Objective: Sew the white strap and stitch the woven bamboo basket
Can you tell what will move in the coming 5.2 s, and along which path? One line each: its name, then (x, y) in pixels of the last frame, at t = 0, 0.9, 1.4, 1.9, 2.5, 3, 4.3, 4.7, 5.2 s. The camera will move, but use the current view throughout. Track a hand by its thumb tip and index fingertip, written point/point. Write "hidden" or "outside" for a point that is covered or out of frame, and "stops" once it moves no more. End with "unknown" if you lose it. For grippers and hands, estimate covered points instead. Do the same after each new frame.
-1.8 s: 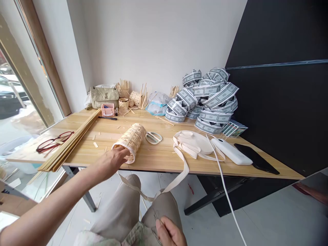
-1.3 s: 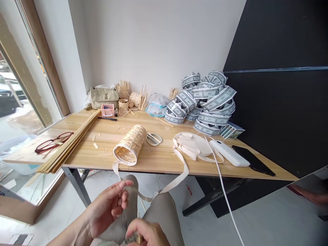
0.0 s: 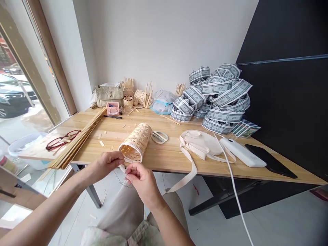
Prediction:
needle and thread: (125, 171) (161, 201) (162, 202) (135, 171) (134, 175) (138, 177) (133, 183) (135, 185) (134, 186)
left hand: (124, 160)/(119, 167) (129, 150)/(128, 157) (130, 153)/(132, 156) (131, 152)/(133, 156) (133, 151)/(131, 153) (136, 152)/(129, 161) (127, 157)/(132, 158) (127, 156)/(132, 159) (132, 157)/(134, 159)

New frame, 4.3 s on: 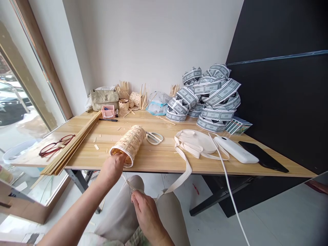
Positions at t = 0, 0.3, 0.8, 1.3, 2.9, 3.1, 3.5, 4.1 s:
woven bamboo basket: (130, 144) (131, 145) (131, 145) (129, 145) (137, 141) stops
needle and thread: (129, 186) (131, 187) (129, 189) (133, 187) (142, 181) stops
left hand: (122, 160)/(127, 161) (122, 158)/(127, 161) (126, 160)/(129, 161) (123, 155)/(127, 150) (129, 153)/(141, 150) (130, 153)/(142, 152) (132, 150)/(149, 149) (129, 150)/(150, 146)
right hand: (135, 195)/(134, 205) (138, 197)/(137, 206) (136, 201)/(135, 211) (140, 198)/(139, 208) (149, 192)/(148, 206) stops

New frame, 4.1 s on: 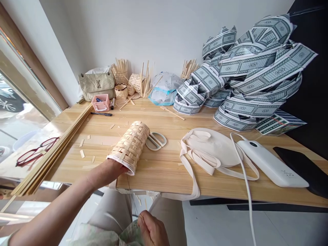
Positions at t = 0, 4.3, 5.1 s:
pale-handled scissors: (155, 141) (150, 220) (140, 213)
needle and thread: (133, 200) (130, 200) (119, 202)
left hand: (118, 161)/(145, 157) (120, 208)/(127, 195) (117, 202)/(120, 210)
right hand: (140, 216)/(140, 230) (139, 227)/(143, 206) unknown

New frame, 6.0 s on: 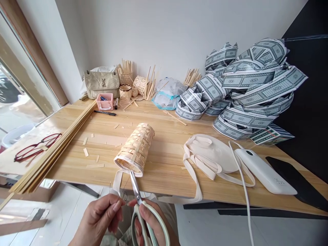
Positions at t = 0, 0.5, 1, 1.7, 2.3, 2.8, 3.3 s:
pale-handled scissors: (140, 204) (140, 202) (174, 162) (168, 147) stops
needle and thread: (126, 198) (123, 202) (51, 158) (96, 126) (119, 86) (161, 110) (169, 121)
left hand: (120, 202)/(120, 220) (117, 205)/(118, 225) (46, 138)/(68, 140) (95, 84)/(120, 104) (101, 100)/(112, 103) (85, 112)/(82, 119) (75, 116)/(68, 121)
right hand: (142, 206)/(133, 204) (140, 203)/(131, 205) (172, 170)/(171, 162) (143, 111)/(138, 117) (152, 48)/(159, 64) (243, 98)/(248, 90) (266, 112)/(277, 112)

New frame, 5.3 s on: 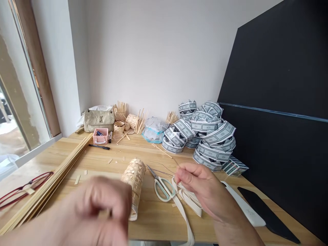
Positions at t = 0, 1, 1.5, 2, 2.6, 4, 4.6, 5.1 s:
needle and thread: (165, 171) (157, 167) (153, 168) (150, 165) (120, 185) (138, 195) (119, 186) (154, 195)
left hand: (142, 210)/(127, 222) (135, 186)/(127, 190) (131, 186)/(132, 189) (117, 172)/(114, 180) (102, 158)/(103, 159) (91, 176)/(92, 183) (119, 171)/(120, 169) (123, 189)/(131, 184)
right hand: (175, 167)/(178, 184) (158, 162)/(161, 177) (159, 155)/(160, 167) (156, 157)/(157, 169) (133, 192)/(139, 211) (146, 187)/(146, 205) unknown

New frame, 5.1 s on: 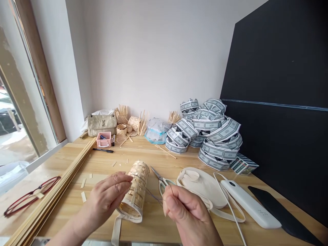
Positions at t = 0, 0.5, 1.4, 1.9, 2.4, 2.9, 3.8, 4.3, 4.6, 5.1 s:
needle and thread: (155, 195) (158, 195) (151, 198) hidden hidden (163, 179) (124, 190) (165, 191) (167, 189) (162, 186)
left hand: (126, 191)/(133, 185) (129, 185)/(131, 195) (122, 184)/(114, 189) unknown
right hand: (169, 193)/(167, 217) (165, 192)/(164, 214) (158, 193)/(159, 209) unknown

